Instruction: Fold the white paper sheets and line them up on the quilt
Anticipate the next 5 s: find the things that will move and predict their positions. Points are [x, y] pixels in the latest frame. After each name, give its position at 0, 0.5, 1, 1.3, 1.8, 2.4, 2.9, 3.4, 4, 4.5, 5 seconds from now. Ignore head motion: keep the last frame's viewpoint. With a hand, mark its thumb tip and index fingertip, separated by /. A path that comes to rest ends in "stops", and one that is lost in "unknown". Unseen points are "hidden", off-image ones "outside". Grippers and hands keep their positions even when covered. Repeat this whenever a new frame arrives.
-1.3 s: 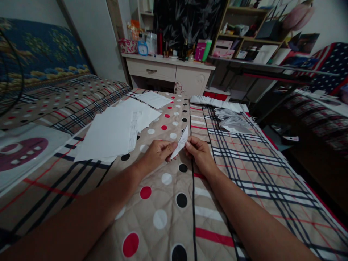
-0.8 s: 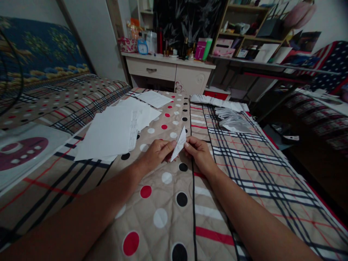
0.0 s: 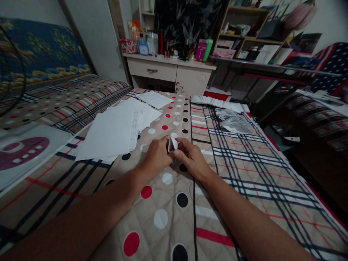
small folded white paper: [173, 144] [179, 148] [183, 148] [178, 143] [179, 143] [177, 149] [174, 156] [176, 151] [175, 153] [178, 146] [175, 145]
left hand: [173, 151]/[174, 146] [174, 146]/[181, 137] [176, 156]/[180, 155] [180, 149]/[175, 151] [179, 143]/[178, 144] [180, 144]/[179, 148] [180, 147]/[174, 140] [181, 142]/[177, 146] [182, 144]/[177, 150] [181, 141]/[171, 151] [170, 139]/[167, 148]
right hand: [173, 149]/[172, 143] [183, 147]/[184, 154] [185, 147]/[186, 155] [184, 141]/[185, 151] [180, 145]/[184, 151] [177, 149]/[181, 157] [176, 151]/[181, 156] [179, 145]/[181, 153] [180, 144]/[182, 153] [184, 141]/[187, 151] [181, 146]/[187, 155]

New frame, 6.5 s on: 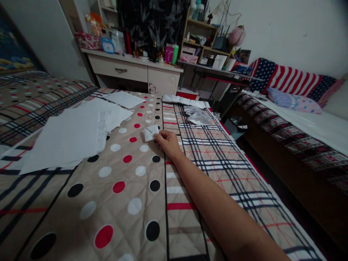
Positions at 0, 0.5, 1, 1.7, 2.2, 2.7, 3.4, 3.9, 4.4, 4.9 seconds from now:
small folded white paper: [151, 133] [151, 132] [149, 137] [146, 143] [151, 128] [148, 135] [155, 131] [158, 133] [159, 138] [157, 141]
right hand: [155, 134]/[158, 142] [155, 135]/[157, 142] [159, 134]/[162, 141] [148, 141]/[156, 149] [156, 132]/[158, 143] [151, 139]/[156, 148] [156, 133]/[158, 133] [157, 133]/[158, 130] [159, 136]/[156, 135] [165, 133]/[163, 133]

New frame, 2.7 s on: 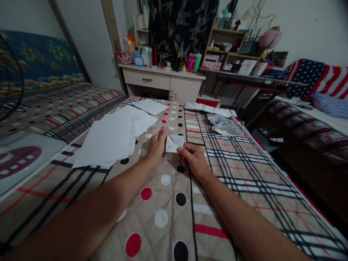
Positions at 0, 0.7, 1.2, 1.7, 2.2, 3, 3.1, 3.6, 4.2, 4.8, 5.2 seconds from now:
small folded white paper: [175, 144] [181, 140] [184, 143] [185, 148] [182, 151] [187, 148] [187, 148] stops
left hand: [165, 127]/[169, 142] [178, 134]/[179, 136] [180, 141]/[185, 138] [180, 143]/[182, 144] [177, 141]/[179, 142] [176, 151]/[177, 148] [179, 152]/[178, 149] [175, 149]/[183, 148] [177, 152]/[182, 149] [182, 152]/[189, 146] [183, 153]/[184, 151]
right hand: [177, 148]/[182, 158] [182, 143]/[183, 142] [184, 143]/[185, 140] [185, 145]/[183, 145] [191, 143]/[188, 142] [199, 144]/[196, 141] [200, 144]/[195, 143] [191, 152]/[185, 144] [186, 153]/[183, 147] [185, 149]/[185, 147] [185, 149]/[184, 146]

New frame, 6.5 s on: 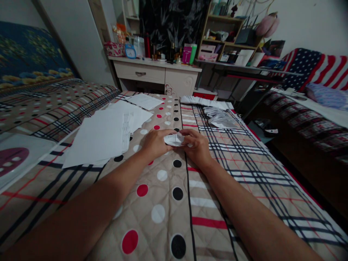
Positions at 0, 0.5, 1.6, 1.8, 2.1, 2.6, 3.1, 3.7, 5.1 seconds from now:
left hand: [176, 146]/[177, 133] [176, 143]/[176, 137] [176, 141]/[174, 136] [176, 141]/[173, 135] [175, 137]/[175, 137] [170, 139]/[172, 135] [169, 131]/[167, 130] [162, 131]/[165, 129] [172, 134]/[171, 133]
right hand: [181, 144]/[182, 147] [179, 143]/[185, 144] [181, 140]/[188, 132] [180, 140]/[184, 136] [184, 134]/[185, 134] [184, 136]/[186, 139] [187, 137]/[191, 146] [179, 141]/[180, 136] [182, 138]/[183, 136]

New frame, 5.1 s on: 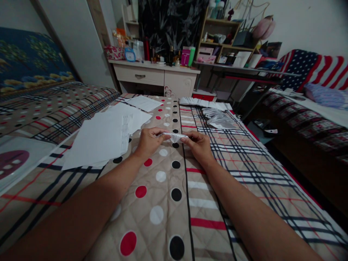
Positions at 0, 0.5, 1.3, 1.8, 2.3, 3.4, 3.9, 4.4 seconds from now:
small folded white paper: [175, 137] [174, 139] [174, 141] [176, 142] [175, 143] [175, 143] [175, 148] [174, 148]
left hand: [171, 135]/[170, 134] [176, 141]/[175, 138] [178, 142]/[176, 141] [178, 142]/[178, 141] [174, 142]/[175, 140] [170, 138]/[173, 140] [175, 142]/[175, 145] [172, 142]/[165, 148]
right hand: [181, 139]/[181, 137] [178, 142]/[178, 139] [177, 142]/[178, 142] [179, 141]/[181, 144] [181, 140]/[181, 148] [181, 141]/[179, 146] [176, 143]/[180, 151] [180, 145]/[181, 149]

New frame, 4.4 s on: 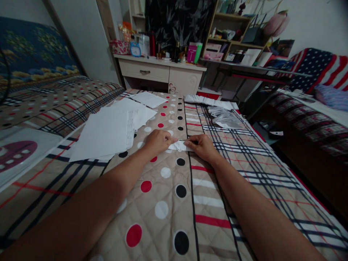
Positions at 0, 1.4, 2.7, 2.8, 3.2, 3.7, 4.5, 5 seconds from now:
small folded white paper: [179, 146] [179, 146] [180, 148] [180, 146] [178, 140] stops
left hand: [177, 139]/[169, 145] [166, 147]/[165, 149] [169, 144]/[169, 147] [169, 142]/[168, 145] [171, 135]/[170, 138] [171, 140]/[174, 134] [173, 134]/[172, 134] [170, 137]/[172, 133]
right hand: [185, 143]/[186, 147] [192, 147]/[189, 147] [187, 144]/[187, 145] [187, 143]/[187, 144] [189, 139]/[187, 136] [189, 135]/[187, 137] [188, 136]/[186, 136] [189, 140]/[185, 136]

